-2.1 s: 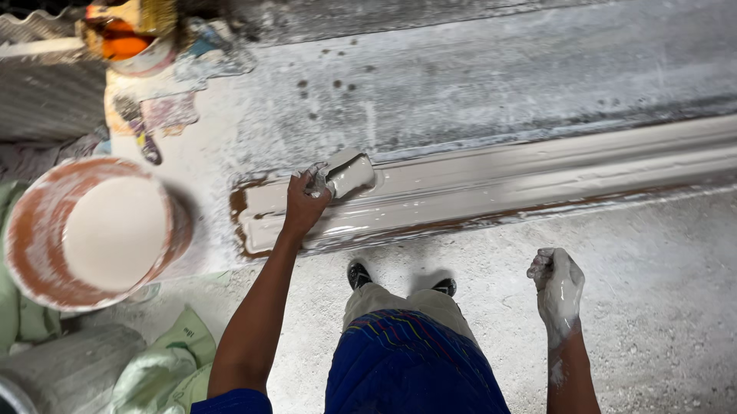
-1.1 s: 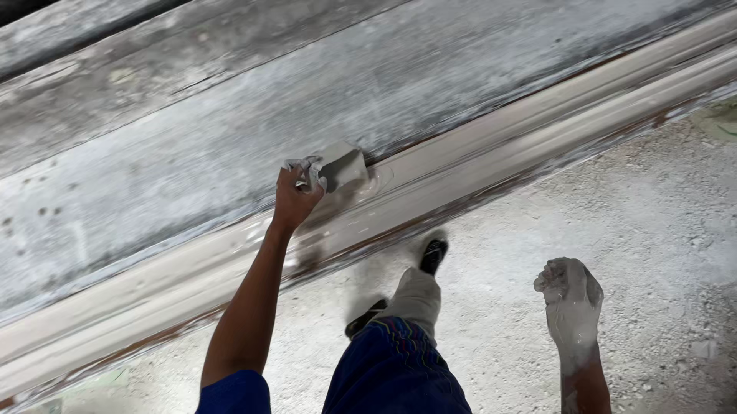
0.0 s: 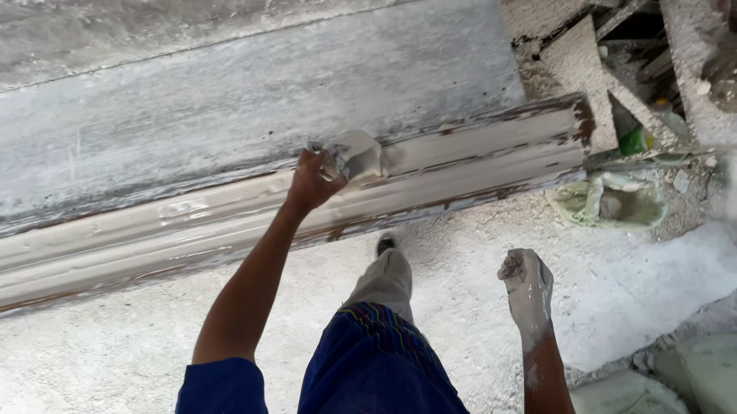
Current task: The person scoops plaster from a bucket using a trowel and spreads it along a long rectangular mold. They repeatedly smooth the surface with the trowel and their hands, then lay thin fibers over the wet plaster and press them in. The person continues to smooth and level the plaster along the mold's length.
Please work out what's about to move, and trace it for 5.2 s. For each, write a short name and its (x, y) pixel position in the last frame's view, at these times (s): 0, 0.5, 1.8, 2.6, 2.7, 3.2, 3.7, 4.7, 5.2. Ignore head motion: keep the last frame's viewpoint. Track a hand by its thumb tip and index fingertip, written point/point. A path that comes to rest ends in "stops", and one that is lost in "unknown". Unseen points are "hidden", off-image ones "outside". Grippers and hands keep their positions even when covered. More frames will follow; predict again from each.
metal plaster scoop: (355, 156) (477, 142) (446, 141) (275, 231) (246, 244) (17, 306) outside outside outside
left hand: (346, 177)/(332, 153) (469, 171)/(460, 146) (468, 158)/(446, 146) (316, 240)/(281, 232) (291, 253)/(256, 250) (66, 302)/(25, 310) outside outside outside
right hand: (529, 252)/(512, 255) (604, 203)/(585, 204) (520, 130)/(513, 100) (345, 209)/(310, 190) (303, 228)/(270, 203) (128, 261)/(91, 244) outside outside outside

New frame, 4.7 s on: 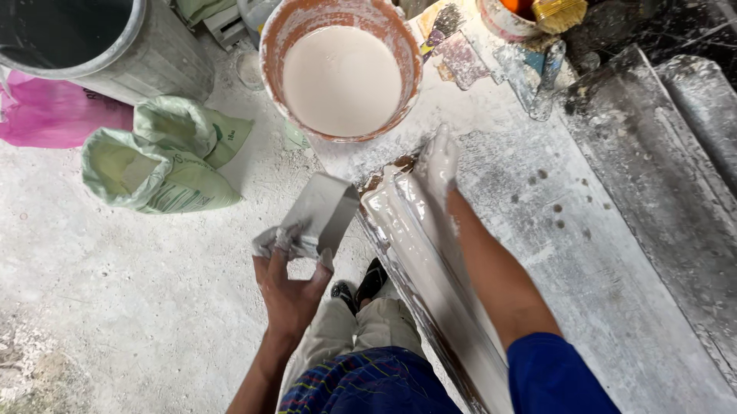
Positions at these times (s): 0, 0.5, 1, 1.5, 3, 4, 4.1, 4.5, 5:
metal plaster scoop: (320, 214) (334, 64) (355, 68) (350, 29) (372, 176) (492, 366) (504, 393) outside outside
left hand: (329, 253)/(301, 224) (322, 98)/(306, 52) (350, 78)/(356, 55) (329, 17)/(328, 5) (351, 171)/(362, 152) (481, 357)/(501, 335) (494, 379)/(516, 361) outside outside
right hand: (444, 128)/(433, 153) (465, 162)/(450, 159) (553, 375)/(545, 356) outside outside outside outside outside outside

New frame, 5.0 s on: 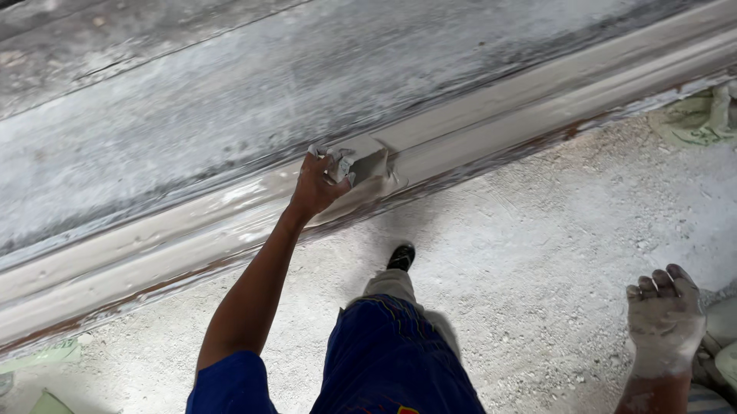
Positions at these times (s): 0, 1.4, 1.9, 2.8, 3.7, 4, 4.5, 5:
metal plaster scoop: (363, 161) (714, 46) outside (674, 59) (523, 150) (404, 181) (97, 305) outside
left hand: (352, 179)/(341, 155) (664, 94)/(656, 71) (726, 65)/(721, 41) (635, 77)/(626, 67) (520, 155)/(497, 142) (420, 179)/(395, 171) (143, 295)/(116, 310) outside
right hand: (677, 283)/(671, 273) outside/(733, 99) (710, 48)/(692, 57) outside/(731, 30) (533, 158)/(508, 135) (450, 197)/(419, 171) (231, 258)/(201, 232) (30, 313)/outside

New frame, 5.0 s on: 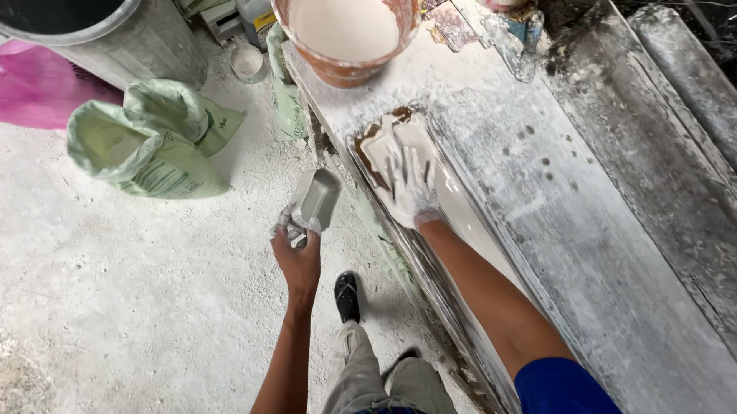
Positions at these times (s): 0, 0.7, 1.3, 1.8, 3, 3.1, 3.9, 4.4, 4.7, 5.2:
metal plaster scoop: (317, 200) (372, 83) (412, 55) (447, 59) (447, 59) (447, 59) (447, 59) (447, 59) (447, 59) hidden
long rectangular cornice mold: (461, 259) (461, 259) (461, 259) (501, 349) (524, 396) (526, 399) (532, 395) (528, 364) (533, 386) (533, 386)
left hand: (316, 220)/(292, 206) (354, 118)/(342, 110) (385, 81)/(386, 82) (452, 117)/(452, 105) (555, 321)/(547, 314) (556, 323)/(551, 314) (487, 398)/(492, 385) (474, 371)/(472, 373) (422, 401)/(423, 383) outside
right hand: (377, 187)/(390, 151) (464, 146)/(446, 165) (486, 127)/(475, 128) outside outside outside outside outside outside outside

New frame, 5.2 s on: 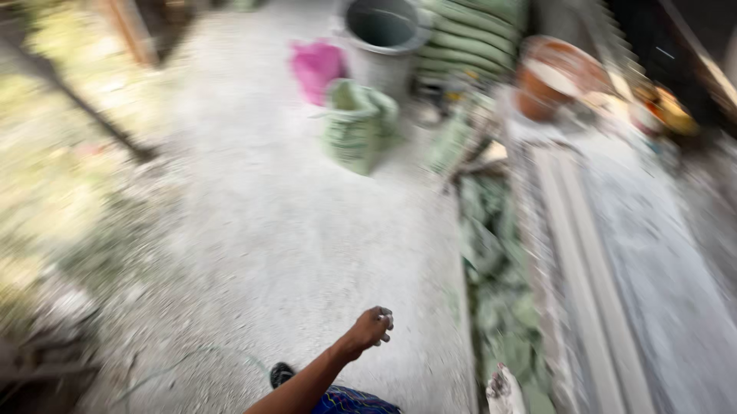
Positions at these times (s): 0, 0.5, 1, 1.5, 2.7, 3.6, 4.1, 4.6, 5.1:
bunch of thin white fibers: hidden hidden hidden hidden outside outside outside outside (328, 72)
left hand: (391, 317)/(392, 318) (255, 319)/(262, 310) (213, 150)/(212, 147) outside outside outside outside outside (304, 29)/(310, 32)
right hand: (505, 359)/(497, 354) (406, 278)/(401, 274) (364, 186)/(358, 189) (303, 129)/(299, 132) (269, 93)/(267, 100) (268, 90)/(267, 97) (272, 97)/(270, 102) (271, 58)/(277, 47) (337, 106)/(338, 106)

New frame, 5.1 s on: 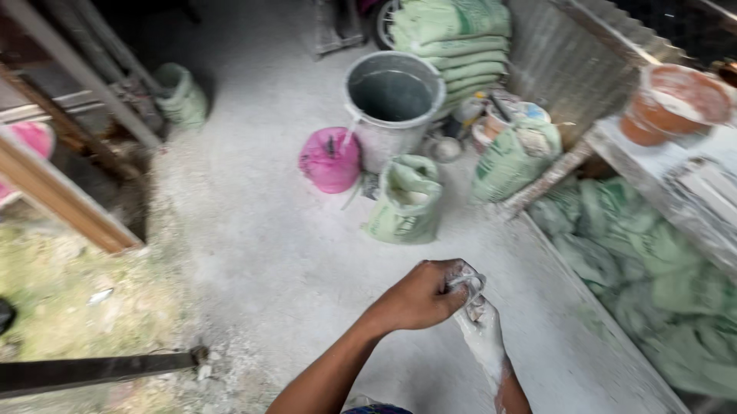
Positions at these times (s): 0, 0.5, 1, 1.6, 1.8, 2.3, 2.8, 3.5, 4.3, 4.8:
bunch of thin white fibers: (466, 293) (677, 370) outside outside outside hidden hidden hidden outside outside
left hand: (463, 291)/(471, 288) (732, 305)/outside outside outside outside unknown
right hand: (457, 304)/(460, 304) outside outside unknown

